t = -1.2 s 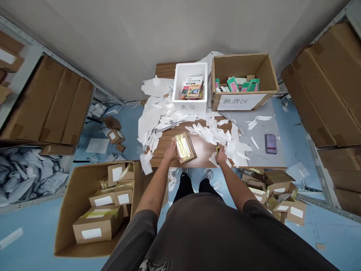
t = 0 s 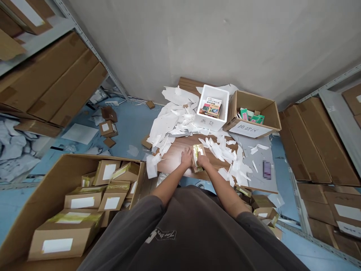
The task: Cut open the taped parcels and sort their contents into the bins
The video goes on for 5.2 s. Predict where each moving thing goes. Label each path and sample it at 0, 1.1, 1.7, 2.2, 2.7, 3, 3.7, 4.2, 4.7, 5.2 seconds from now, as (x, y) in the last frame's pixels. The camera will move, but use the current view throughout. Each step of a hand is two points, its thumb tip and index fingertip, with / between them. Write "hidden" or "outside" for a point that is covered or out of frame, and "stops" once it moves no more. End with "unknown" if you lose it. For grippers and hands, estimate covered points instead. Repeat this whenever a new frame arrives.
small taped cardboard parcel: (198, 157) (199, 159) (195, 161) (195, 161) (195, 164) (196, 163) (196, 164) (200, 156) (198, 155) (193, 154)
yellow and black utility knife: hidden (215, 162) (210, 164) (210, 172) (215, 171) (214, 172) (223, 169) (211, 159) (211, 158) (209, 152)
left hand: (193, 168)/(194, 151) (202, 172)/(201, 157) (196, 173)/(202, 161) (196, 173)/(201, 159) (201, 167)/(201, 156) (201, 167)/(201, 155) (200, 165)/(200, 157) (197, 159)/(193, 151) (194, 162)/(198, 162) (197, 166)/(199, 159)
right hand: (195, 165)/(198, 152) (208, 162)/(216, 159) (211, 165)/(210, 165) (210, 172)/(210, 173) (219, 172)/(215, 174) (213, 173)/(213, 172) (221, 173)/(222, 172) (204, 157)/(209, 156) (205, 155)/(209, 154) (204, 153)/(207, 153)

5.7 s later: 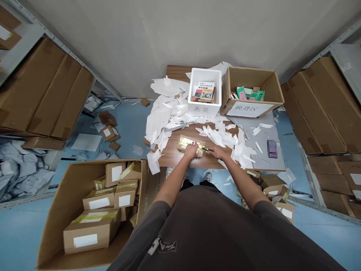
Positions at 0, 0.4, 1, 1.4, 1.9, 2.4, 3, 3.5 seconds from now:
left hand: (197, 157)/(198, 145) (196, 158)/(197, 146) (197, 158)/(199, 145) (196, 159)/(199, 145) (197, 152)/(195, 139) (198, 148)/(194, 140) stops

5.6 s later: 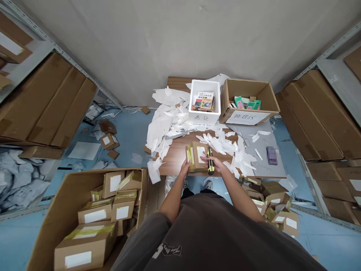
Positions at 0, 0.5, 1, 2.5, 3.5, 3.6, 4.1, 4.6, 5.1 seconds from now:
small taped cardboard parcel: (197, 157) (196, 157) (190, 153) (190, 153) (189, 158) stops
yellow and black utility knife: (210, 160) (212, 164) (202, 163) hidden (205, 149) (205, 158) (209, 167) (209, 163) (204, 162)
left hand: (193, 160)/(191, 157) (195, 162)/(193, 160) (185, 158)/(181, 154) (189, 163)/(184, 146) (194, 167)/(196, 158) (193, 167)/(196, 158) (192, 166)/(194, 157) (193, 160)/(191, 147) (192, 156)/(192, 150)
right hand: (204, 158)/(201, 155) (208, 160)/(207, 157) (197, 160)/(195, 157) (194, 168)/(196, 166) (203, 151)/(203, 152) (204, 155)/(203, 158) (202, 166)/(205, 169) (210, 162)/(209, 166) (203, 164)/(206, 162)

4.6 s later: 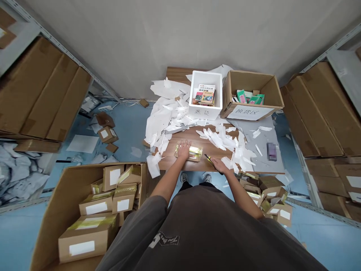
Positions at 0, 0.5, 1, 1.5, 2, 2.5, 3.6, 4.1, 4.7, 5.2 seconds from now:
yellow and black utility knife: (209, 159) (203, 158) (204, 158) (203, 139) (206, 159) (209, 152) (208, 165) (209, 163) (206, 163) (230, 160)
left hand: (192, 155)/(191, 142) (192, 151)/(192, 145) (192, 153)/(189, 142) (188, 163)/(188, 155) (191, 156)/(193, 157) (193, 160)/(197, 153) (192, 163)/(196, 155) (193, 159)/(193, 147) stops
right hand: (210, 158)/(208, 162) (203, 159)/(206, 157) (199, 158)/(204, 156) (199, 139)/(201, 139) (199, 157)/(202, 155) (205, 148)/(207, 149) (203, 164)/(209, 170) (210, 160)/(210, 167) (204, 166)/(208, 163) (224, 161)/(225, 162)

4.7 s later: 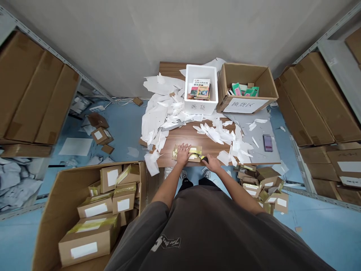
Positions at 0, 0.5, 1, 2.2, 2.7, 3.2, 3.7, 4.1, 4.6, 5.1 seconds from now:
small taped cardboard parcel: (188, 154) (188, 156) (186, 153) (174, 145) (177, 148) (178, 147) (179, 147) (177, 146) (178, 149) (175, 148)
yellow and black utility knife: (204, 158) (228, 154) (221, 154) (224, 153) stops
left hand: (192, 152)/(191, 146) (191, 153)/(190, 146) (189, 151)/(187, 145) (173, 152)/(171, 144) (164, 151)/(162, 143) (174, 151)/(172, 146) (177, 163)/(175, 157) (178, 163)/(175, 161) (180, 163)/(176, 162) (176, 164)/(174, 163)
right hand: (202, 161)/(206, 158) (222, 155)/(223, 156) (225, 148)/(221, 153) (181, 137)/(186, 131) (185, 148)/(186, 141) (185, 148)/(189, 150) (184, 150)/(181, 146) (180, 141)/(175, 133) (175, 152)/(179, 145) (168, 153)/(177, 141)

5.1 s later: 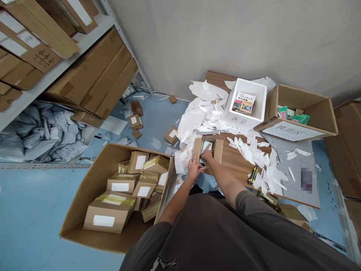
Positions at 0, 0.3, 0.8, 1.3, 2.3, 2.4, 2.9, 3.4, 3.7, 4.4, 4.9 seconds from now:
small green and white product box: (206, 148) (207, 147) (229, 152) (234, 161) (235, 160) (233, 160) (236, 163) (235, 161) (238, 164) (242, 163) (241, 164)
left hand: (205, 169)/(202, 167) (205, 168)/(201, 166) (200, 167)/(196, 162) (213, 176)/(212, 167) (231, 156)/(231, 163) (230, 155)/(228, 160) (235, 166)/(239, 157) (235, 170)/(237, 156) (238, 170)/(241, 160) (240, 162)/(243, 160) (237, 160)/(240, 156)
right hand: (198, 155)/(208, 146) (201, 154)/(211, 142) (224, 156)/(234, 146) (230, 169)/(238, 161) unknown

